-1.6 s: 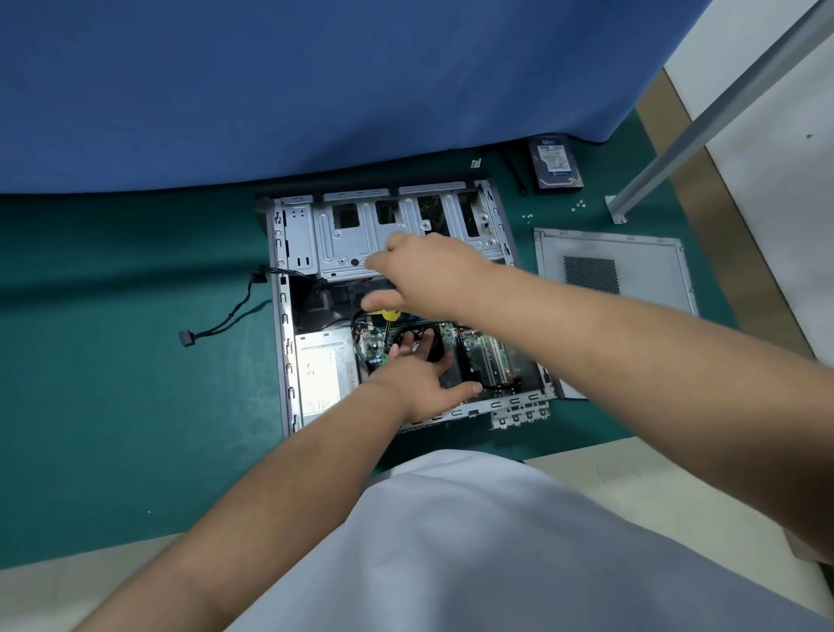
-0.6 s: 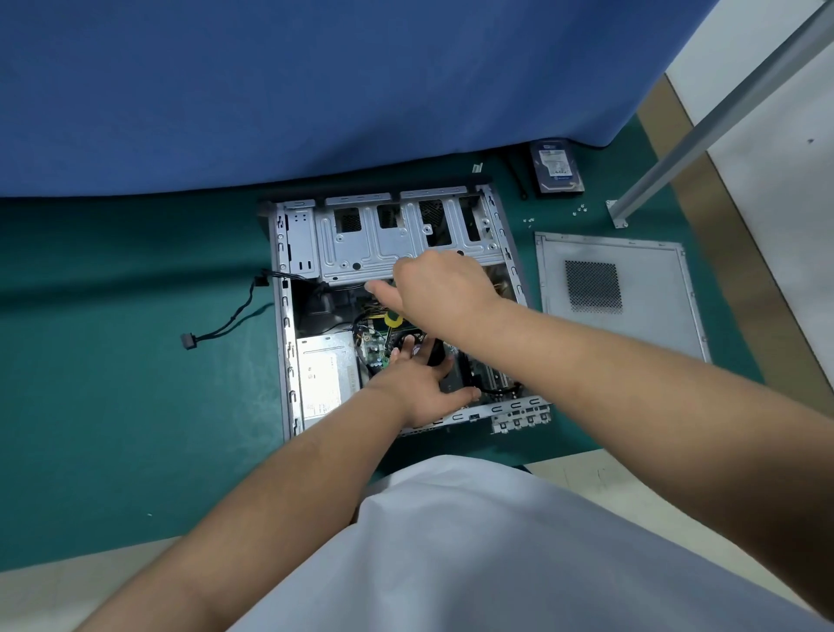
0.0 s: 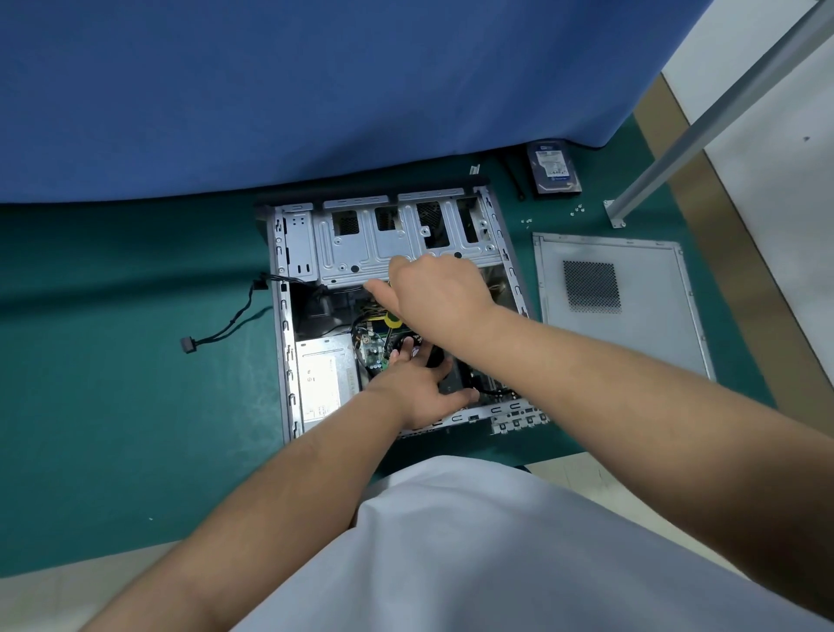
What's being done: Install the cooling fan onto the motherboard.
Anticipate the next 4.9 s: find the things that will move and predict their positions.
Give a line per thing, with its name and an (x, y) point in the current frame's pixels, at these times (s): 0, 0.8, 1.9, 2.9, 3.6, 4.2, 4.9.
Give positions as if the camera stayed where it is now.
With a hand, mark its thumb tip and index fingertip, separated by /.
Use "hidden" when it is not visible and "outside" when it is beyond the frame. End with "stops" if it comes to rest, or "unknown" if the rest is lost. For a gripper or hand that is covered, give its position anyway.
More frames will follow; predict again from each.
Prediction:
green and yellow screwdriver: (392, 319) (439, 312) (425, 337) (397, 369) (389, 368) (392, 367) (400, 363)
left hand: (475, 392)/(452, 353) (378, 368)/(381, 348) (352, 358)/(354, 332) (352, 379)/(346, 340) (352, 400)/(346, 352) stops
right hand: (369, 283)/(408, 278) (438, 301)/(449, 282) (422, 330)/(427, 305) (370, 351)/(417, 326) (362, 355)/(405, 324) (365, 356)/(407, 329) (388, 374)/(376, 338)

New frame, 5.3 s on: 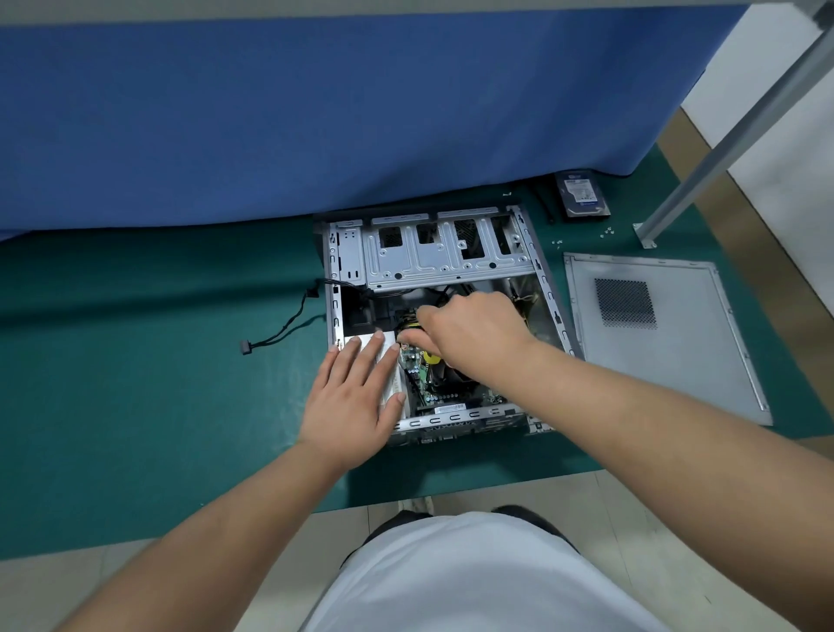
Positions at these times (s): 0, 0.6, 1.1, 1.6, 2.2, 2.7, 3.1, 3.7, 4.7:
right hand: (404, 336)/(435, 320) (397, 330)/(428, 307) (432, 346)/(428, 325) (426, 360)/(423, 338) (441, 349)/(429, 330) (435, 351)/(421, 323) (392, 333)/(434, 321) (414, 329)/(439, 330) (406, 329)/(442, 332)

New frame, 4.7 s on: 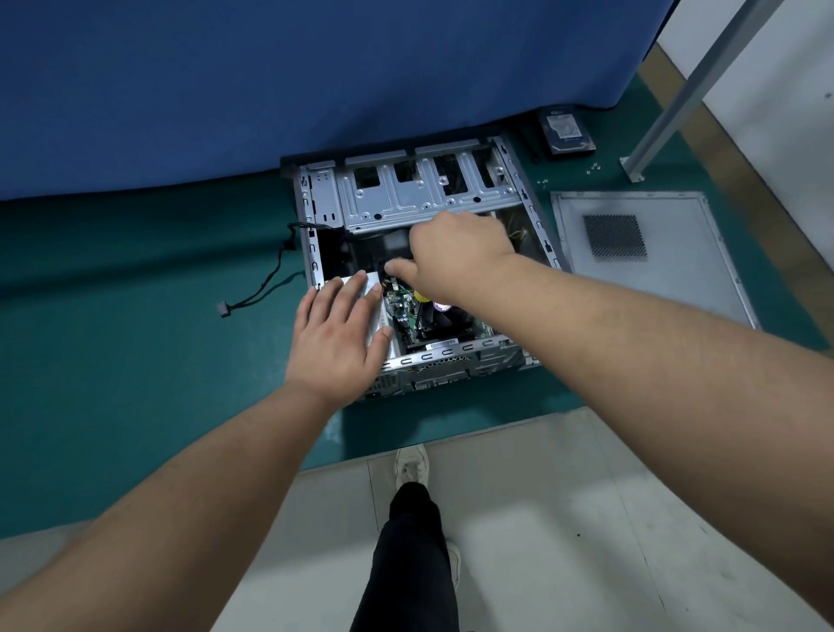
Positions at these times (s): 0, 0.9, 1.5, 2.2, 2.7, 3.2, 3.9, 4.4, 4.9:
green and yellow screwdriver: (422, 296) (525, 216) (552, 253) (556, 229) hidden hidden hidden hidden hidden
left hand: (382, 325)/(370, 289) (543, 179)/(533, 204) (447, 193)/(444, 171) (406, 259)/(403, 244) (378, 285)/(377, 289) (418, 314)/(410, 309) (413, 351)/(414, 344) (424, 345)/(420, 340) (426, 344)/(430, 339)
right hand: (388, 257)/(427, 258) (521, 213)/(520, 225) (553, 261)/(564, 267) (573, 202)/(572, 199) (523, 259)/(517, 242) (518, 250)/(517, 239) (519, 249)/(517, 234) (521, 251)/(520, 237) (518, 255)/(518, 243)

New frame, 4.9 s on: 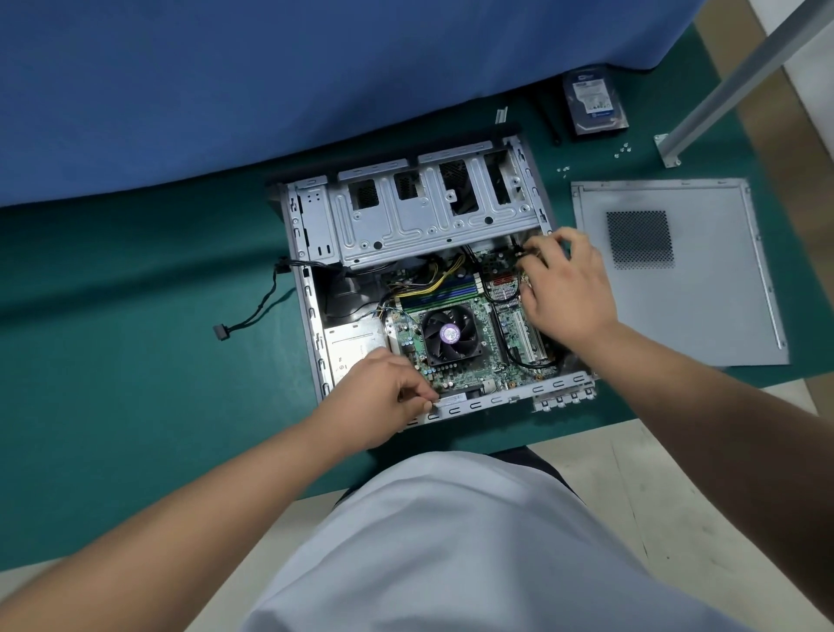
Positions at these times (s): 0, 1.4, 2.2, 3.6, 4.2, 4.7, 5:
thin cooling fan cable with connector: hidden (393, 296) (401, 291) (405, 306) (397, 320) stops
left hand: (432, 404)/(437, 397) (381, 299)/(383, 289) (398, 296)/(398, 285) (359, 286)/(356, 269) (339, 280)/(344, 250) stops
right hand: (532, 287)/(533, 270) (405, 304)/(399, 291) (404, 295)/(402, 294) (405, 302)/(403, 300) (400, 317)/(398, 316) stops

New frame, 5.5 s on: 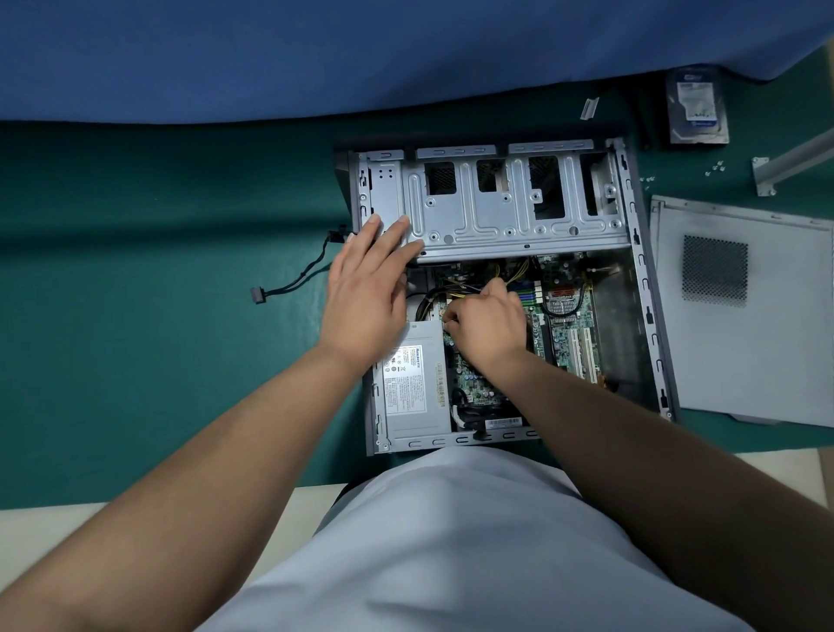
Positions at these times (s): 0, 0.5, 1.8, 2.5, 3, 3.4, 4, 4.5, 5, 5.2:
thin cooling fan cable with connector: (446, 317) (445, 316) (468, 302) stops
left hand: (397, 278)/(413, 243) (396, 279)/(414, 242) (419, 272)/(425, 249) (420, 274)/(411, 279) (448, 284)/(413, 310) (426, 282)/(417, 271) (418, 289)/(439, 266) (525, 366)/(542, 314) (525, 365)/(540, 316) (522, 367)/(536, 318)
right hand: (452, 318)/(448, 318) (455, 321)/(451, 324) (483, 289)/(482, 275) (479, 279)/(491, 262) (575, 293)/(566, 279) (625, 281)/(653, 217) (609, 297)/(616, 232) (568, 359)/(550, 304) (559, 343)/(549, 305) (566, 357)/(551, 302)

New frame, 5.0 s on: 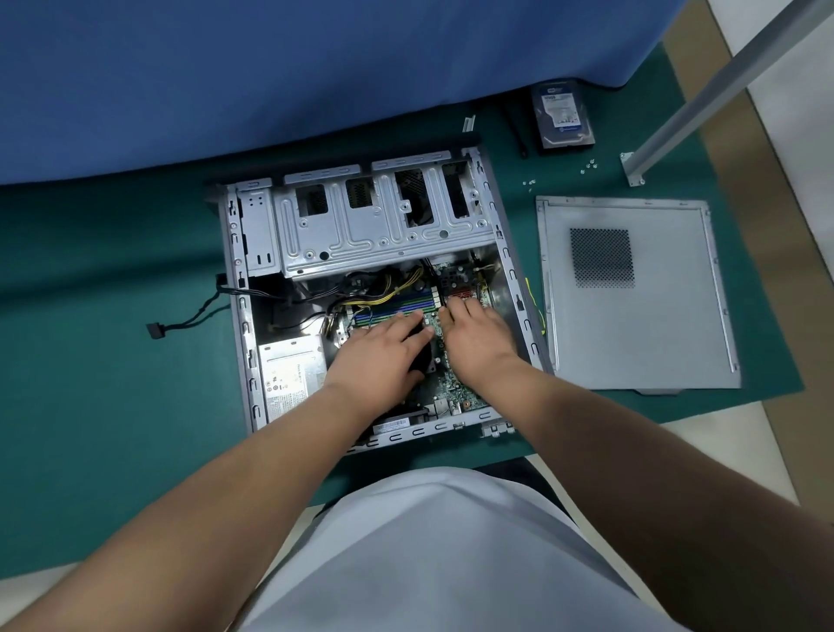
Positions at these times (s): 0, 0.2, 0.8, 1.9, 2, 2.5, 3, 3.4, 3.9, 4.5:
left hand: (423, 368)/(431, 318) (421, 370)/(429, 321) (420, 372)/(416, 311) (461, 310)/(465, 284) (456, 309)/(459, 284) (463, 292)/(482, 258) (460, 292)/(479, 265) (465, 294)/(482, 267) (347, 292)/(354, 249) (344, 277)/(350, 229)
right hand: (459, 343)/(448, 308) (468, 355)/(449, 304) (470, 359)/(447, 305) (457, 203)/(463, 156) (441, 194)/(443, 148) (435, 192)/(427, 146) (435, 191)/(426, 147) (433, 193)/(425, 148) (435, 196)/(426, 153) (497, 286)/(516, 218)

